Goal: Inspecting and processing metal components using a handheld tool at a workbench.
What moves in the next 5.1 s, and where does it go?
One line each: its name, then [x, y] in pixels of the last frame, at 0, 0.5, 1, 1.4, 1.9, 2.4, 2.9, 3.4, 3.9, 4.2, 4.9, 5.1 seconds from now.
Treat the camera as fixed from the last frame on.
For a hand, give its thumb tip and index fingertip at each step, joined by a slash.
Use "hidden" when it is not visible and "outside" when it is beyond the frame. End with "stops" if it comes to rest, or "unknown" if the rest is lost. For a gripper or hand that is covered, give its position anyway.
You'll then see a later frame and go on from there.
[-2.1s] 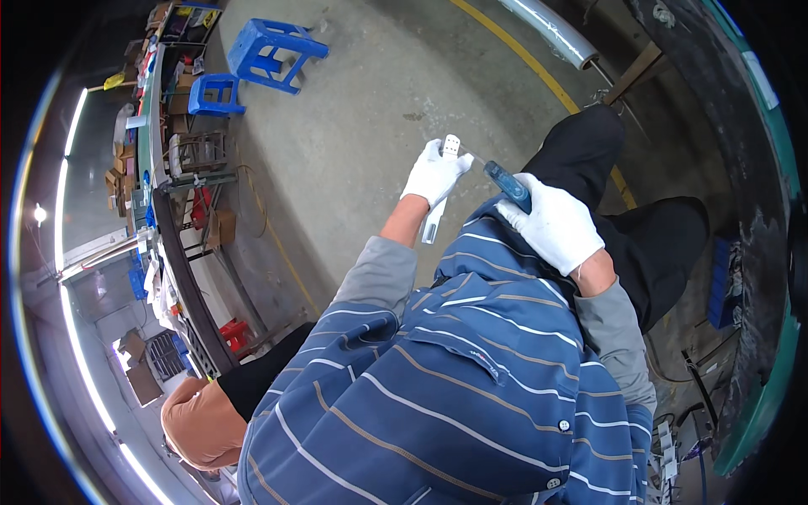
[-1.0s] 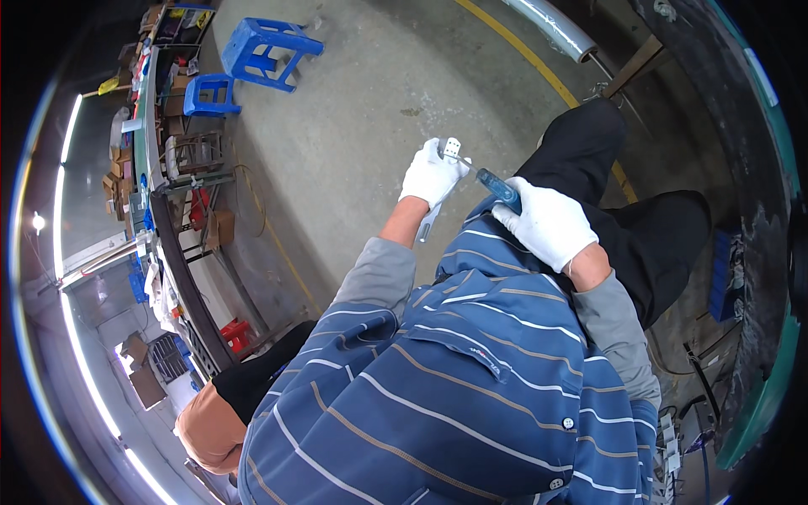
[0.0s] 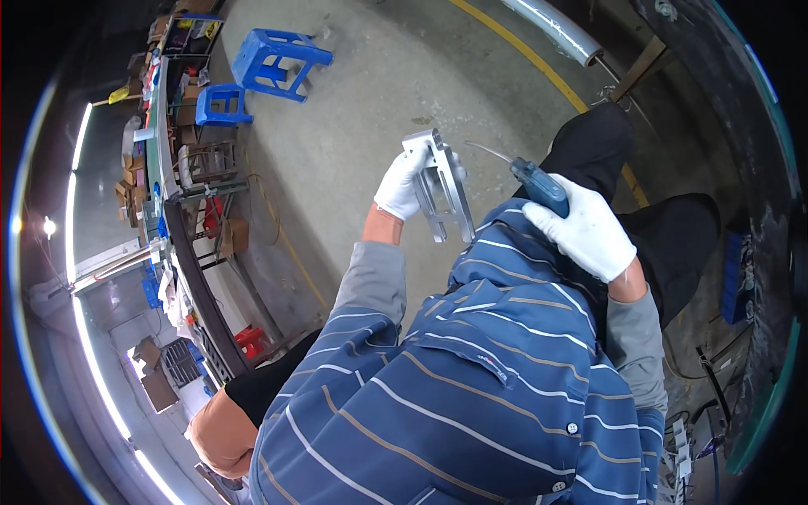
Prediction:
blue-handled deburring tool: [535, 181] [517, 197] [509, 202] [508, 205] [562, 209] [534, 216] [513, 200] [497, 210] [492, 246] [505, 238] [511, 195] [519, 187]
slotted aluminum bracket: [438, 182] [446, 205] [451, 208] [444, 209] [479, 210] [455, 192] [451, 194] [445, 194] [426, 176] [424, 168] [438, 186] [439, 189]
left hand: [426, 144]/[450, 147] [415, 148]/[446, 158] [418, 153]/[446, 165] [406, 155]/[438, 163] [487, 176]/[496, 175] [433, 147]/[480, 146] [426, 146]/[476, 146] [420, 148]/[471, 144] [392, 134]/[442, 120] [386, 131]/[435, 114] [417, 142]/[458, 137] [424, 149]/[459, 143]
right hand: [528, 207]/[534, 195] [515, 220]/[520, 206] [511, 228]/[517, 206] [510, 233]/[516, 220] [554, 234]/[558, 221] [532, 235]/[534, 221] [516, 220]/[524, 216] [502, 234]/[510, 222] [500, 266]/[507, 249] [510, 265]/[516, 246] [515, 217]/[526, 218] [517, 210]/[528, 211]

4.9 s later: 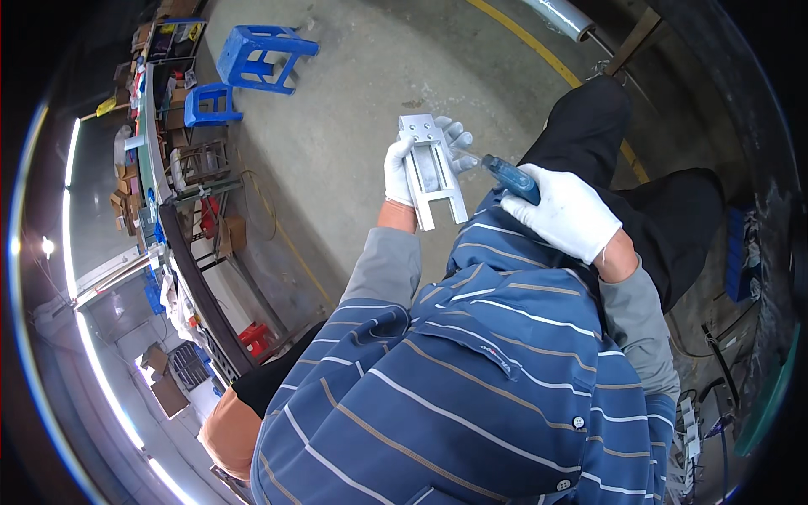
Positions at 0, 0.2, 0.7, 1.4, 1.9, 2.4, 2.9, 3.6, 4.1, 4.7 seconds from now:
blue-handled deburring tool: [508, 175] [515, 166] [513, 168] [532, 190] [532, 211] [518, 216] [665, 226] [654, 214] [646, 215] [643, 200]
slotted aluminum bracket: [431, 169] [431, 173] [424, 182] [411, 158] [434, 134] [465, 148] outside hidden hidden hidden
left hand: [406, 126]/[449, 117] [413, 132]/[451, 124] [399, 144]/[435, 139] [377, 127]/[414, 111] [400, 96]/[426, 103] [440, 96]/[461, 113] outside unknown
right hand: [513, 198]/[524, 198] [515, 190]/[526, 191] [509, 192]/[521, 197] [527, 215]/[535, 208] [537, 240]/[545, 217] [523, 242]/[533, 212] [646, 252]/[640, 216] [651, 231]/[638, 212] [647, 227]/[629, 214] [645, 216]/[625, 211]

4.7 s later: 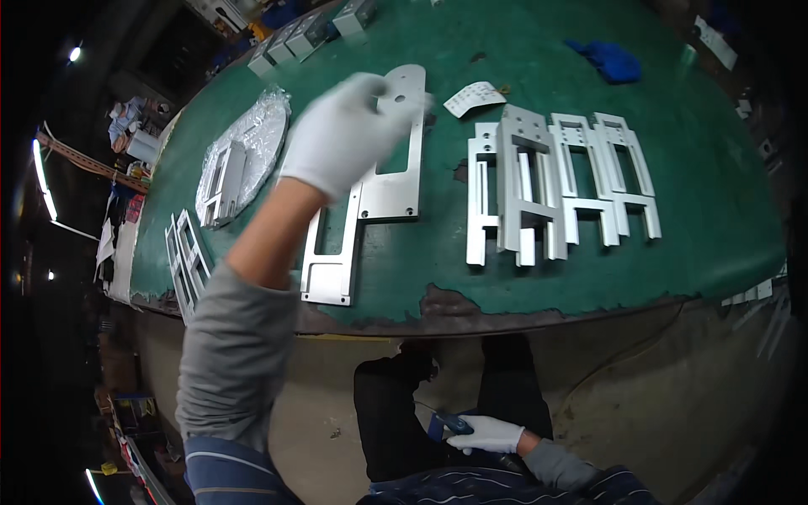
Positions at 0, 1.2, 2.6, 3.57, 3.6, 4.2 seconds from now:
blue-handled deburring tool: [451, 424] [450, 415] [355, 476] [361, 493] [361, 493] [380, 489]
slotted aluminum bracket: [526, 177] [399, 121] [324, 459] [344, 472] [344, 473] [337, 476]
left hand: [414, 109]/[371, 101] [428, 148]/[415, 136] [318, 438]/[310, 431] [326, 461]/[318, 449] [325, 461]/[317, 449] [294, 459]/[321, 447]
right hand: [452, 441]/[452, 437] [455, 429]/[452, 429] [367, 491]/[371, 481] outside/[366, 492] outside/[367, 493] outside/[377, 482]

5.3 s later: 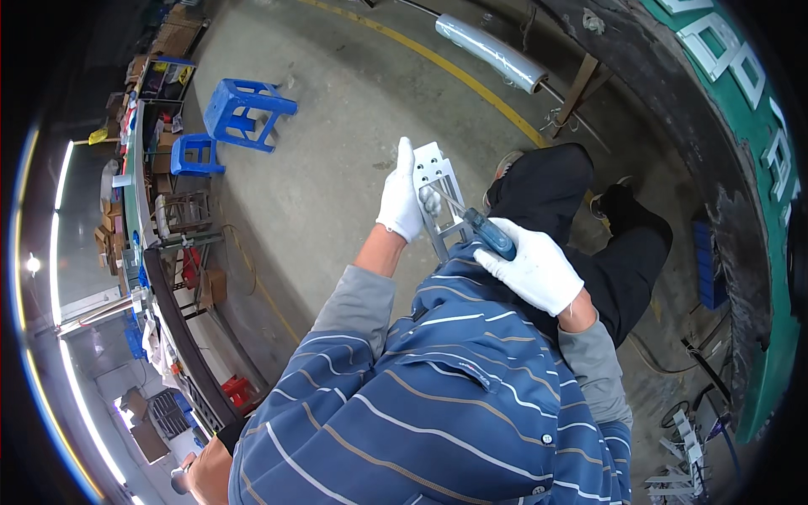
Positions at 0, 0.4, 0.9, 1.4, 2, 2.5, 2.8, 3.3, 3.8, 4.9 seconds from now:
blue-handled deburring tool: [487, 232] [494, 217] [497, 228] [484, 239] [485, 265] [494, 261] [488, 253] [487, 258] [512, 268] [481, 221]
slotted aluminum bracket: [441, 198] [437, 200] [438, 202] [437, 202] [441, 199] [435, 179] [430, 180] [408, 183] [401, 192] [417, 225]
left hand: [399, 142]/[440, 160] [397, 143]/[437, 162] [403, 147]/[435, 164] [418, 158]/[434, 162] [437, 179]/[447, 178] [438, 178]/[435, 171] [436, 188]/[428, 178] [403, 172]/[402, 162] [397, 181]/[408, 169] [429, 209]/[434, 202]
right hand: [483, 252]/[488, 228] [487, 241]/[492, 220] [492, 249]/[494, 230] [482, 260]/[486, 240] [490, 274]/[493, 255] [496, 275]/[501, 255] [488, 272]/[493, 250] [490, 271]/[494, 254] [506, 288]/[510, 280] [476, 243]/[485, 243]

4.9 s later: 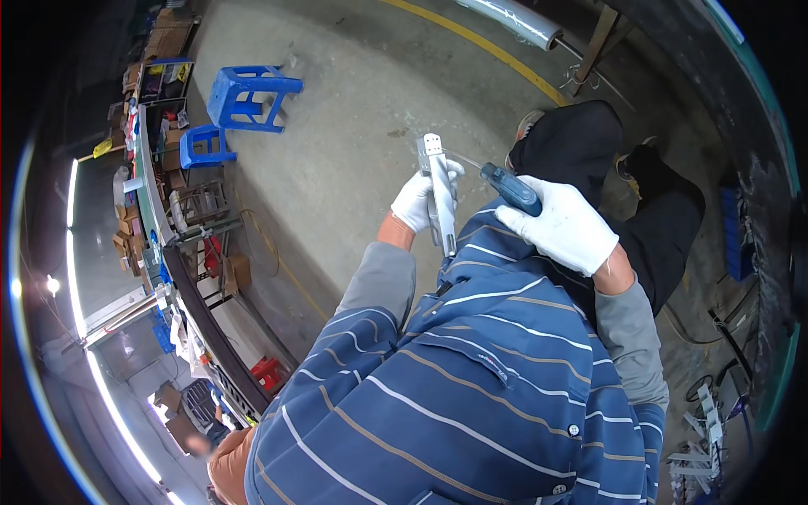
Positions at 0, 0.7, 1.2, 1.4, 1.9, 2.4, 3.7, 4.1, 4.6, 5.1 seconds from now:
slotted aluminum bracket: [438, 193] [439, 195] [441, 196] [443, 198] [439, 191] [447, 183] [450, 180] [449, 184] stops
left hand: [449, 176]/[455, 167] [448, 180]/[450, 172] [449, 183]/[461, 174] [448, 186]/[462, 176] [446, 181]/[457, 168] [449, 178]/[458, 167] [464, 168]/[458, 174] [463, 170]/[453, 183] [463, 176]/[453, 188] [456, 174]/[450, 181]
right hand: [504, 210]/[513, 210] [499, 212]/[507, 211] [502, 207]/[512, 208] [505, 204]/[516, 207] [505, 205]/[516, 206] [510, 209]/[518, 204] [507, 193]/[518, 184] [503, 194]/[515, 190] [499, 194]/[511, 189] [501, 198]/[511, 200]

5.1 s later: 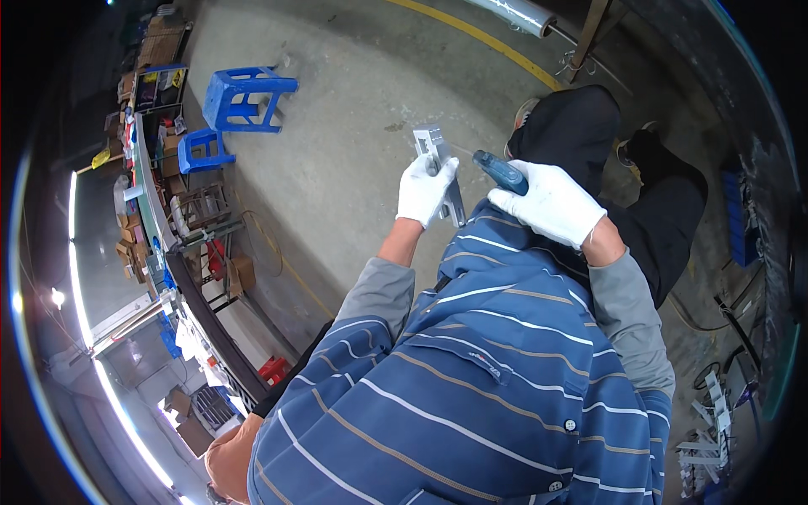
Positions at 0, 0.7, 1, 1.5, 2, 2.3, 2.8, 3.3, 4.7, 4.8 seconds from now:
blue-handled deburring tool: [499, 172] [486, 181] [496, 175] [505, 206] [502, 203] [523, 218] [543, 212] [548, 220] [541, 196] [547, 190]
slotted aluminum bracket: [441, 175] [447, 166] [463, 148] [425, 154] [447, 138] [439, 143] [444, 111] [419, 150] [435, 149] [444, 142]
left hand: [453, 167]/[447, 174] [454, 170]/[452, 162] [475, 157]/[468, 153] [416, 134]/[420, 140] [418, 126]/[425, 123] [411, 132]/[417, 127] [433, 122]/[429, 102] [416, 124]/[431, 105] [453, 108]/[464, 116] [455, 113]/[461, 115]
right hand: [497, 188]/[508, 190] [488, 201]/[500, 196] [497, 197]/[507, 190] [504, 228]/[511, 209] [508, 221]/[514, 200] [526, 238]/[526, 210] [540, 235]/[538, 209] [540, 245]/[540, 225] [542, 221]/[544, 205] [545, 220]/[546, 203]

